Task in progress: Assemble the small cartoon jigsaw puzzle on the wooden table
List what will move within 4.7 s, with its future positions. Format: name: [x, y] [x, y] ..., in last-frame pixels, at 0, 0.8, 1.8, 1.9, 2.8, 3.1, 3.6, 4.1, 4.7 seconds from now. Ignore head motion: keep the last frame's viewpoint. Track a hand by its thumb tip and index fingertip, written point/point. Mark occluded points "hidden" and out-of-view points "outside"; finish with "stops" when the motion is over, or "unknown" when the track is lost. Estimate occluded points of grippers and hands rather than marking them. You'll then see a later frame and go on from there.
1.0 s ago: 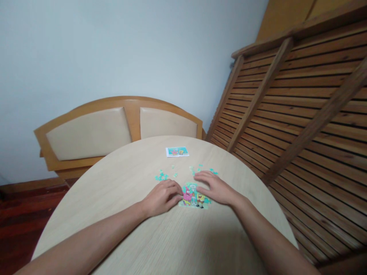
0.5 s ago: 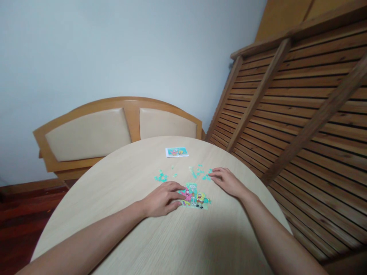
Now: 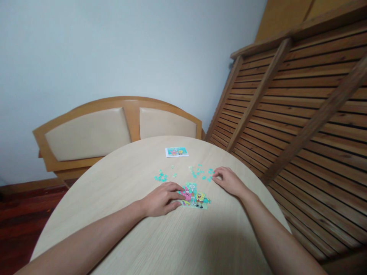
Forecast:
partly assembled cartoon jigsaw puzzle: [193, 196] [193, 196] [194, 196] [193, 196] [191, 192] [193, 194] [194, 196] [196, 200] [199, 203]
right hand: [213, 177]/[214, 178] [216, 175]/[211, 173] [217, 177]/[215, 174] [217, 177]/[216, 175] [217, 179]/[213, 176] [218, 175]/[216, 175] [199, 179]/[198, 170] [196, 180]/[193, 174] [190, 181]/[187, 173]

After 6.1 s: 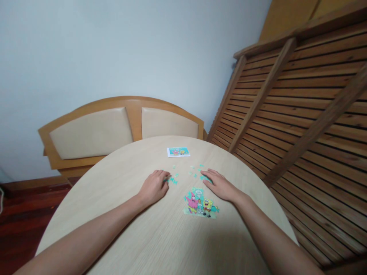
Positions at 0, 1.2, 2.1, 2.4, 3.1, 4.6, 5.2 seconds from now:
partly assembled cartoon jigsaw puzzle: [200, 204] [200, 204] [200, 204] [200, 204] [188, 201] stops
light green puzzle piece: hidden [160, 179] [183, 188] [188, 188] [201, 198] hidden hidden
left hand: [165, 182]/[170, 176] [161, 181]/[162, 180] [181, 189]/[180, 188] [185, 195]/[185, 190] [186, 216]/[198, 212] [164, 177]/[168, 172] [161, 174]/[163, 175]
right hand: [204, 181]/[200, 173] [204, 188]/[201, 175] [184, 192]/[183, 187] [189, 189]/[190, 191] [202, 199]/[201, 198] [198, 204]/[196, 195] [195, 218]/[186, 191]

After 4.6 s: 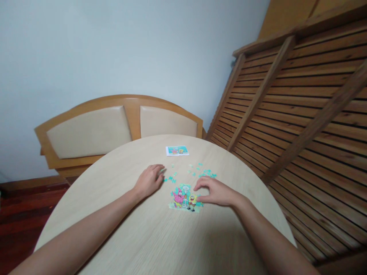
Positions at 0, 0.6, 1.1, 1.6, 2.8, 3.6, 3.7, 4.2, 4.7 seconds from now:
partly assembled cartoon jigsaw puzzle: [185, 199] [187, 198] [191, 196] [194, 194] hidden [191, 195] stops
teal puzzle piece: [173, 181] [173, 181] [173, 181] [174, 181] [170, 191] [174, 194] stops
left hand: [163, 175]/[166, 170] [160, 172]/[161, 173] [160, 173]/[162, 173] [170, 181]/[173, 182] [167, 190]/[172, 189] [171, 194]/[177, 191] stops
right hand: [196, 201]/[194, 193] [193, 215]/[184, 189] [197, 212]/[188, 188] [199, 210]/[190, 187] unknown

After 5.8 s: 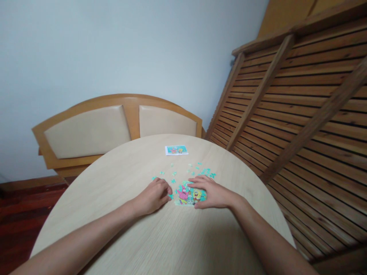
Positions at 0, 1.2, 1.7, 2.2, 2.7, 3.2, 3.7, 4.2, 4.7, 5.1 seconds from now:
teal puzzle piece: [171, 196] [176, 194] [176, 195] [177, 189] hidden hidden hidden hidden hidden hidden
pale green puzzle piece: [172, 164] [172, 164] [172, 164] [172, 164] [172, 164] [172, 164] [172, 165] [172, 166] [184, 181] [193, 186]
left hand: [170, 197]/[171, 195] [177, 193]/[178, 197] [175, 193]/[177, 197] [178, 189]/[179, 192] [179, 191]/[181, 187] [174, 185]/[175, 175] [173, 168]/[176, 168] [171, 169]/[173, 166] [183, 179]/[180, 183] [187, 196]/[190, 195]

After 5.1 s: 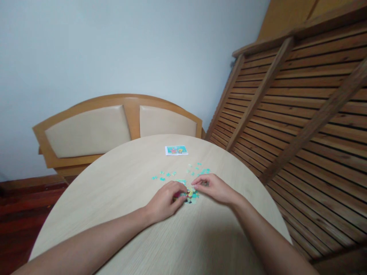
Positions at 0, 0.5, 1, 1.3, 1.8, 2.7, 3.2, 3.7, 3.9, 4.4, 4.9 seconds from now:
pale green puzzle piece: [193, 186] [197, 199] stops
teal puzzle piece: hidden hidden hidden [204, 182] [206, 184] [203, 193] [203, 195] [203, 195] [203, 196] [204, 196] [205, 193]
left hand: [187, 196]/[189, 194] [188, 207]/[195, 202] stops
right hand: [192, 187]/[192, 188] [199, 198]/[197, 199] [199, 199]/[195, 198] [204, 186]/[203, 188] [207, 185]/[204, 184] [205, 194]/[207, 195] [207, 196]/[202, 194] [206, 199]/[201, 195] [206, 199]/[201, 196] [206, 200]/[203, 195] [208, 197]/[204, 194]

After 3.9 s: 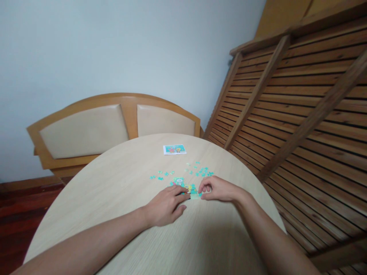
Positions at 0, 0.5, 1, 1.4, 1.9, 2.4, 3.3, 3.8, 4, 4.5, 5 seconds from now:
partly assembled cartoon jigsaw puzzle: [181, 189] [182, 189] [182, 191] [188, 196] [187, 196] [179, 192] stops
pale green puzzle piece: [194, 197] [194, 197] [195, 199] [201, 207] [199, 206] [191, 200] stops
teal puzzle piece: [200, 195] [201, 195] [203, 192] [203, 179] hidden hidden hidden hidden hidden hidden hidden
pale green puzzle piece: [187, 164] [187, 164] [187, 164] [187, 164] [187, 165] [187, 177] [199, 193] stops
left hand: [185, 207]/[193, 200] [185, 208]/[193, 200] [186, 210]/[193, 202] [188, 218]/[197, 210] [187, 213]/[194, 209] [183, 203]/[185, 204] [183, 203]/[189, 199] stops
right hand: [203, 198]/[199, 195] [204, 198]/[200, 194] [206, 195]/[202, 193] [200, 181]/[199, 181] [187, 172]/[185, 165] [189, 180]/[186, 181] [207, 192]/[202, 194] [205, 198]/[202, 195] [205, 196]/[197, 195] stops

